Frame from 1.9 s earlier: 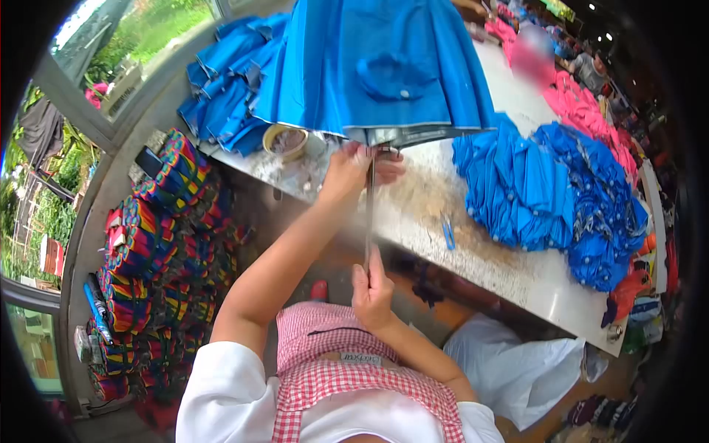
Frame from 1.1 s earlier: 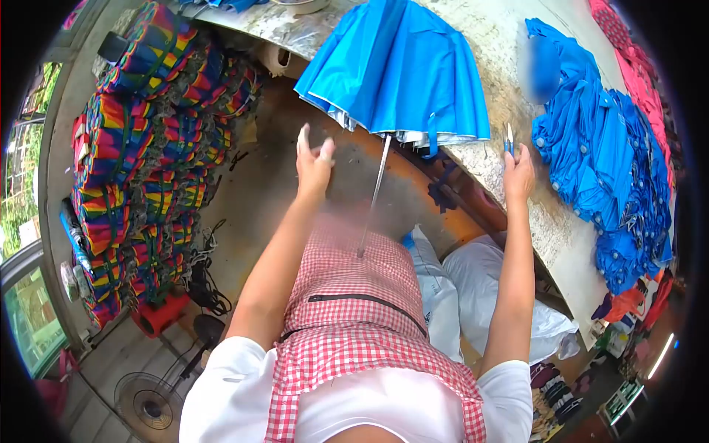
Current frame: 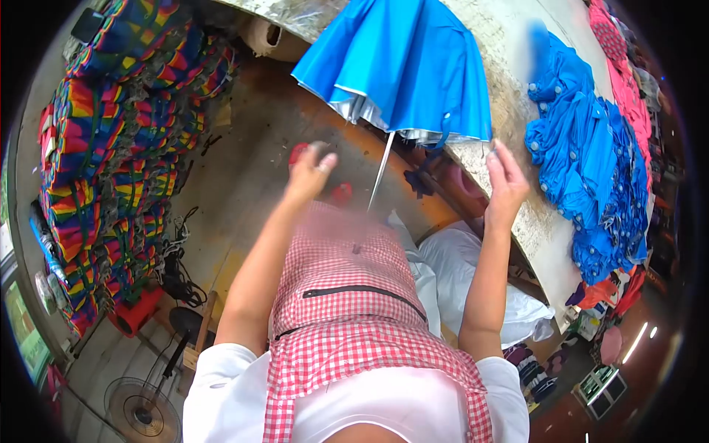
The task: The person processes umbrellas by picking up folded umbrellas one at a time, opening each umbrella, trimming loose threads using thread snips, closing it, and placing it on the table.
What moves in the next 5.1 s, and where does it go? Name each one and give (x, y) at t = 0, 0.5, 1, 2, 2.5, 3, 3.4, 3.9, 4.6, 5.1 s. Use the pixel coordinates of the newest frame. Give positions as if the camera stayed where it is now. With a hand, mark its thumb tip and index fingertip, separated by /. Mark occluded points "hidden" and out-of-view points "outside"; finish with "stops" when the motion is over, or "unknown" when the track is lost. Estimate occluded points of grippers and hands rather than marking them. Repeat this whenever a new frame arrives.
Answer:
blue folding umbrella: (401, 75) (406, 81) (404, 63) (418, 31) outside hidden hidden hidden hidden hidden
blue folding umbrella: hidden hidden hidden hidden hidden (620, 94) (610, 147) (631, 99) (555, 69) hidden
blue thread snips: (491, 147) (420, 170) (419, 175) (372, 188) (495, 129) stops
left hand: (332, 157)/(324, 145) (382, 180)/(395, 188) (369, 180)/(378, 178) (370, 45)/(320, 14) outside unknown
right hand: (491, 157)/(497, 143) (417, 175)/(423, 164) (419, 188)/(424, 176) (359, 185)/(367, 164) (496, 127)/(513, 120) (557, 70)/(565, 69) (594, 157)/(600, 170) (641, 201)/(639, 191) (621, 292)/(625, 281) (574, 227)/(582, 169)

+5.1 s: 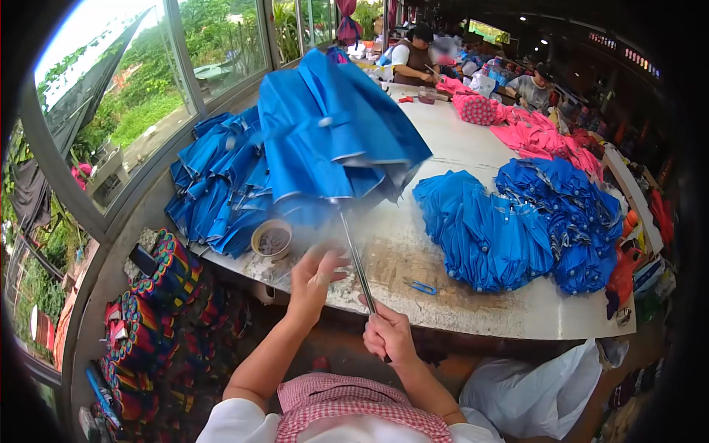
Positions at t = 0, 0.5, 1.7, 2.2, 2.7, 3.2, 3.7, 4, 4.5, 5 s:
blue folding umbrella: (335, 138) (288, 119) (334, 274) (330, 276) (330, 276) (330, 275) (341, 268) (341, 282) (341, 282) (332, 286)
blue thread snips: (421, 287) (421, 287) (421, 287) (422, 286) (351, 315) (357, 309) (400, 342) (405, 344) (386, 326) (352, 329)
left hand: (329, 252)/(335, 244) (279, 162)/(298, 161) (300, 379)/(296, 374) (326, 329)/(325, 325) (325, 318)/(327, 322) (328, 329)/(336, 329) (338, 344)/(334, 337) (315, 352)/(310, 346) (323, 319)/(330, 320) (328, 327)/(324, 324)
right hand: (375, 313)/(365, 293) (355, 328)/(358, 300) (337, 368)/(339, 361) (416, 287)/(420, 277) (353, 315)/(353, 306) (355, 309)/(356, 303) (398, 344)/(400, 340) (405, 345)/(407, 341) (376, 327)/(379, 320) (342, 333)/(345, 324)

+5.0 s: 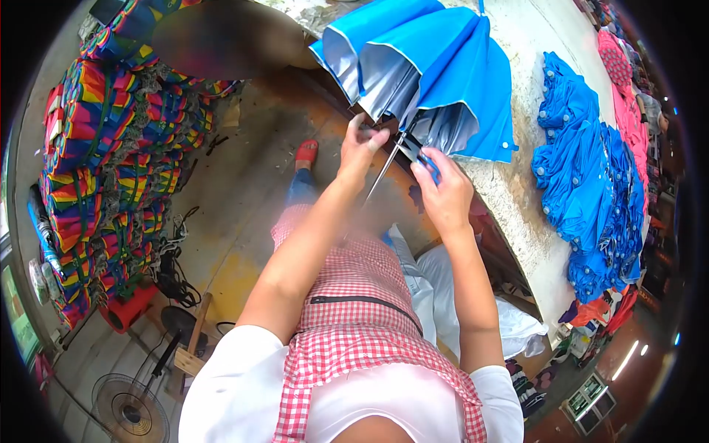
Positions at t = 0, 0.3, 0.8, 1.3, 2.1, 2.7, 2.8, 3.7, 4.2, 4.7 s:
blue folding umbrella: hidden hidden hidden hidden (611, 161) (636, 194) (654, 215) (587, 195) hidden hidden
blue thread snips: (421, 158) (393, 138) (466, 140) (531, 148) (511, 162) stops
left hand: (381, 133)/(371, 122) (377, 132)/(379, 130) (330, 110)/(292, 80) unknown
right hand: (418, 165)/(427, 152) (395, 142)/(404, 132) (369, 187)/(390, 171) (529, 148)/(545, 138) (585, 160)/(592, 167) (632, 221)/(629, 217) (641, 254)/(639, 248) (599, 329)/(601, 320) (572, 258)/(575, 217) (520, 290)/(557, 236)

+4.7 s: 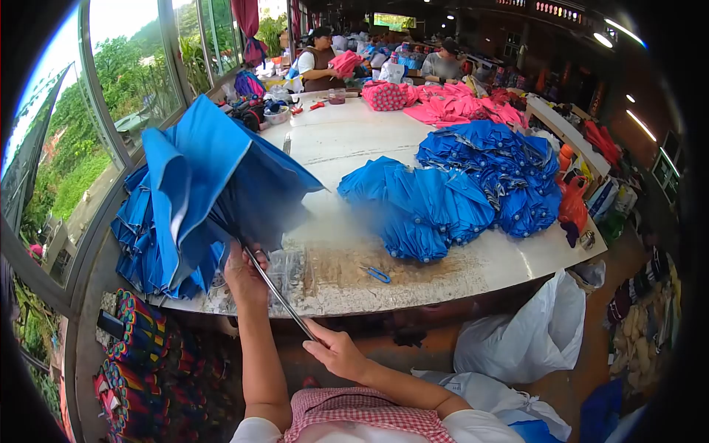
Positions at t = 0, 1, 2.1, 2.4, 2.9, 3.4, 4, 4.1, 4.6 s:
blue folding umbrella: (222, 188) (265, 227) (259, 240) (222, 236) (153, 235) (157, 234) (152, 242) stops
blue folding umbrella: hidden hidden hidden hidden hidden (428, 182) (457, 168) (450, 160) (291, 241)
left hand: (231, 240)/(245, 239) (287, 279)/(297, 277) (230, 250)/(241, 245) (202, 242)/(194, 241) (165, 249)/(160, 239) (161, 246)/(157, 235) (242, 211)/(239, 198) (273, 208)/(270, 195) (279, 237)/(280, 230)
right hand: (307, 343)/(304, 314) (317, 358)/(318, 338) (411, 328)/(407, 304) (330, 305)/(332, 290) (264, 279)/(265, 274) (422, 212)/(424, 208) (481, 187)/(481, 194) (479, 183)/(477, 189) (334, 248)/(339, 247)

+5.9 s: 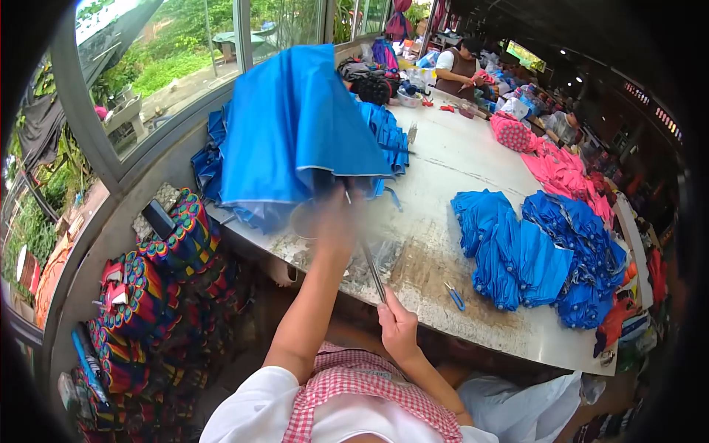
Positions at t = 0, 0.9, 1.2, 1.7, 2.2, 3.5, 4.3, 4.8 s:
blue folding umbrella: (301, 138) (431, 183) (385, 276) (379, 292) stops
blue thread snips: (454, 297) (454, 297) (454, 297) (454, 294) (463, 297) (400, 330) (406, 334) (394, 336)
left hand: (336, 180)/(347, 180) (416, 237)/(426, 242) (380, 355)/(380, 351) (365, 349)/(362, 347) (345, 340)/(340, 336) (381, 329)/(382, 328) stops
right hand: (382, 304)/(388, 283) (419, 358)/(421, 338) (373, 386)/(372, 382) (453, 307)/(459, 301) (461, 307)/(460, 303) (400, 333)/(403, 326) (400, 335)/(403, 329) (393, 337)/(395, 331)

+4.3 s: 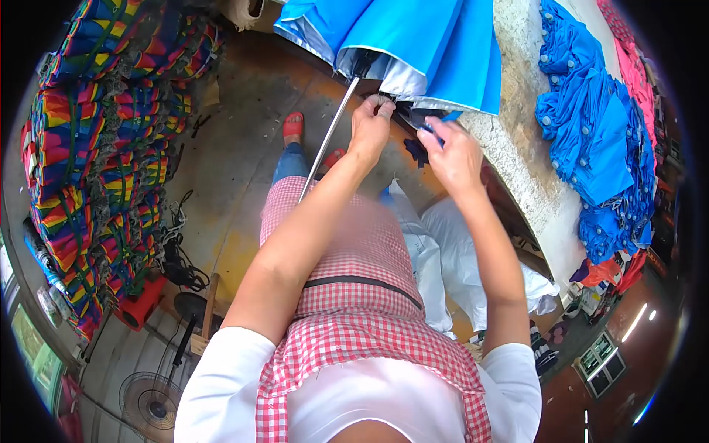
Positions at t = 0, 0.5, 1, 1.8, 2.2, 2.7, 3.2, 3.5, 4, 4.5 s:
blue folding umbrella: (399, 47) (399, 47) (395, 48) (396, 52) (396, 52) (396, 52) (396, 52) (396, 52) outside (401, 11)
blue thread snips: (427, 128) (405, 123) (342, 149) (383, 159) (382, 126) (445, 160) (429, 149) (421, 139) (449, 161) (439, 173)
left hand: (390, 106)/(391, 108) (386, 103)/(390, 105) (291, 109)/(297, 109) (355, 111)/(363, 120) (357, 114)/(365, 121) (329, 136)/(323, 129) (416, 132)/(413, 131) (407, 131)/(404, 128) (345, 144)/(347, 132) (345, 123)/(325, 112)
right hand: (422, 133)/(429, 122) (406, 128)/(411, 119) (329, 160)/(330, 154) (385, 163)/(381, 158) (369, 127)/(379, 116) (442, 162)/(450, 156) (435, 159)/(437, 152) (427, 144)/(431, 138) (454, 171)/(449, 165) (447, 181)/(442, 175)

